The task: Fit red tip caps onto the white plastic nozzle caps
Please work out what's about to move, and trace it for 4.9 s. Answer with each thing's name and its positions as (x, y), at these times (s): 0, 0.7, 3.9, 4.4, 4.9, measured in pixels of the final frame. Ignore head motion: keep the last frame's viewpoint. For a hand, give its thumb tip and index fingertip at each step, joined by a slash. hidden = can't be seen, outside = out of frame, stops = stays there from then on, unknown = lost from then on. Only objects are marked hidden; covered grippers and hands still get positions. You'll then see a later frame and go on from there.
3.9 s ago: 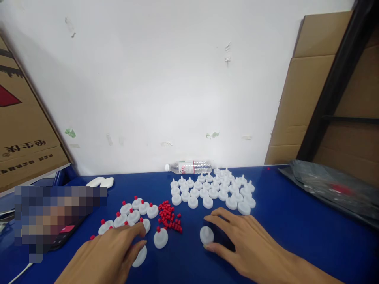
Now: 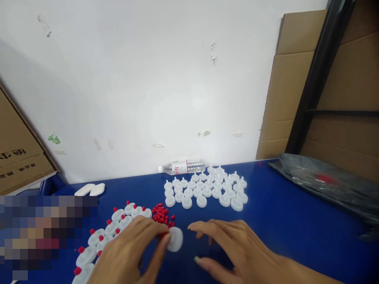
white nozzle cap: (174, 239) (139, 235) (133, 239) hidden hidden
white nozzle cap: (201, 201) (201, 201) (205, 253) hidden hidden
white nozzle cap: (187, 203) (187, 203) (187, 203) (187, 203) (191, 222)
left hand: (166, 235)/(166, 236) (136, 226)/(142, 219) unknown
right hand: (200, 263)/(192, 232) (203, 235)/(193, 210) (205, 273)/(234, 278) (190, 267)/(198, 253) (194, 231)/(186, 228)

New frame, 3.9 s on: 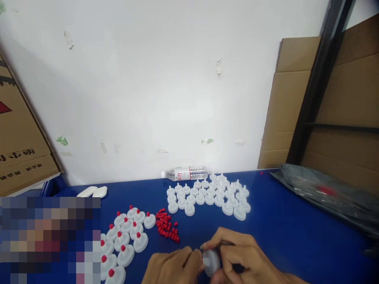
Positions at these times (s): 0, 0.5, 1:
white nozzle cap: (189, 210) (189, 210) (195, 228)
right hand: (211, 281)/outside (196, 275)/(203, 261) (199, 238)/(191, 234)

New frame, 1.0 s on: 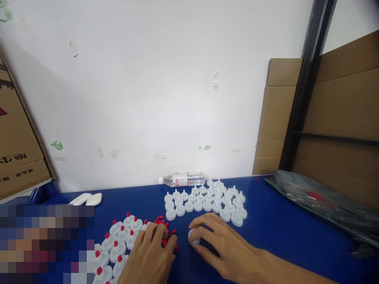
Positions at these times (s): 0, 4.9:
right hand: (198, 245)/(190, 242) outside/(181, 251)

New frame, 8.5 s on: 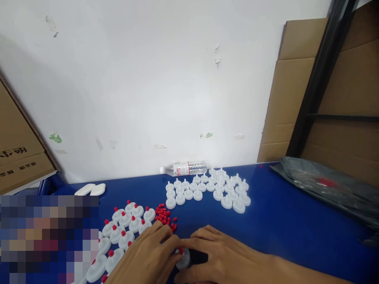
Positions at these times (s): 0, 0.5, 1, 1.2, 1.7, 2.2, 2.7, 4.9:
white nozzle cap: (183, 258) (160, 251) (147, 226) (148, 225) hidden hidden hidden hidden
white nozzle cap: (198, 195) (198, 195) (198, 195) (198, 195) (198, 195) (198, 195) (195, 208) (197, 257)
red tip cap: (181, 251) (157, 244) (145, 218) (145, 219) hidden hidden hidden hidden
left hand: (173, 251)/(180, 259) (155, 243)/(161, 246) (143, 223)/(151, 211) (142, 232)/(157, 217) (140, 226)/(151, 216) (155, 237)/(172, 231) (158, 238)/(172, 227) unknown
right hand: outside/(176, 283) (193, 279)/(185, 278) (192, 277)/(186, 276) (191, 276)/(186, 273) (200, 229)/(192, 222) (200, 227)/(190, 204) (200, 230)/(191, 217) (201, 272)/(186, 277)

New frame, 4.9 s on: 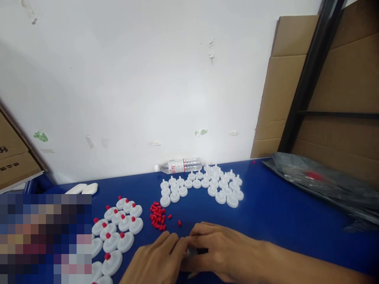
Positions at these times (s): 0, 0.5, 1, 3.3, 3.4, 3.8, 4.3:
white nozzle cap: (191, 252) (177, 255) (129, 266) hidden hidden hidden hidden
white nozzle cap: (213, 191) (213, 191) hidden (192, 245) (190, 244) hidden hidden
white nozzle cap: (220, 198) (220, 198) (220, 198) (220, 198) (220, 198) (214, 200) (210, 202)
right hand: (194, 267)/(180, 272) (191, 269)/(172, 277) (191, 230)/(186, 221) (188, 251)/(189, 255) (185, 253)/(182, 253) (199, 230)/(191, 220) (214, 205)/(210, 204)

